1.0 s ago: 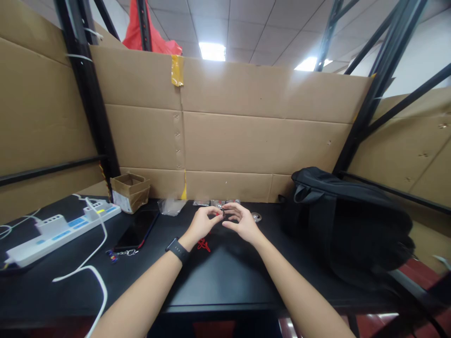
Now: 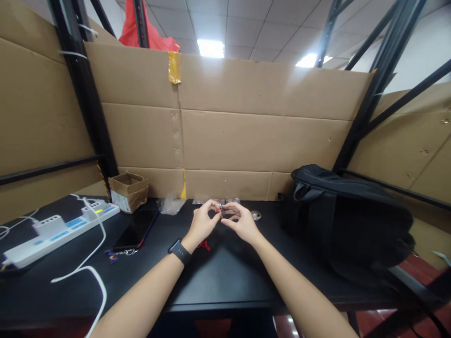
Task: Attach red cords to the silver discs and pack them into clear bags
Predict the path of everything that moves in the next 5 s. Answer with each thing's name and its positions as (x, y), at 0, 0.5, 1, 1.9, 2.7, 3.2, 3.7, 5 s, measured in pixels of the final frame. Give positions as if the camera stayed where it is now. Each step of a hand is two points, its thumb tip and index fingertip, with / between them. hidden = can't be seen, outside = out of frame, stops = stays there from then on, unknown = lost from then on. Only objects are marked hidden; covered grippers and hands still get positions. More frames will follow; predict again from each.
silver disc: (223, 212) (224, 212) (224, 213) (222, 216) (232, 222) (233, 221) (233, 221) hidden
short red cord: (218, 211) (218, 211) (220, 211) (226, 214) (234, 218) (236, 218) (236, 218) hidden
silver disc: (256, 215) (256, 215) (256, 215) (256, 215) (256, 215) (255, 215) (255, 215) (222, 208)
short red cord: hidden hidden hidden hidden hidden hidden (205, 226) (218, 208)
left hand: (220, 214)/(220, 211) (221, 215)/(218, 214) (223, 214)/(219, 206) (225, 217)/(227, 214) (210, 225)/(211, 223) (204, 216)/(208, 220) (203, 222)/(205, 225) (225, 211)/(225, 209)
right hand: (222, 221)/(223, 208) (221, 222)/(224, 208) (226, 214)/(222, 212) (230, 213)/(229, 216) (237, 214)/(236, 217) (254, 218)/(252, 210) (255, 219)/(252, 210) (223, 219)/(225, 204)

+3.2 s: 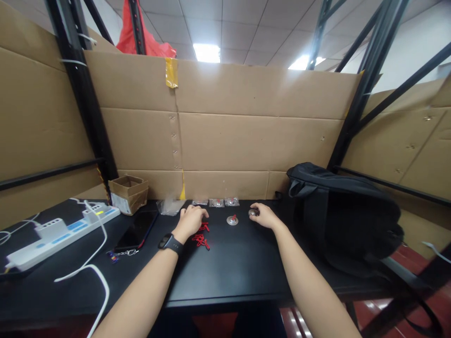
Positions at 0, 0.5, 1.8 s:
silver disc: (252, 213) (253, 213) (220, 205)
short red cord: hidden (205, 225) (217, 207)
left hand: (203, 216)/(208, 219) (203, 221)/(204, 225) (224, 209)/(224, 207)
right hand: (252, 217)/(250, 208) (253, 217)/(250, 209) (222, 217)/(224, 203)

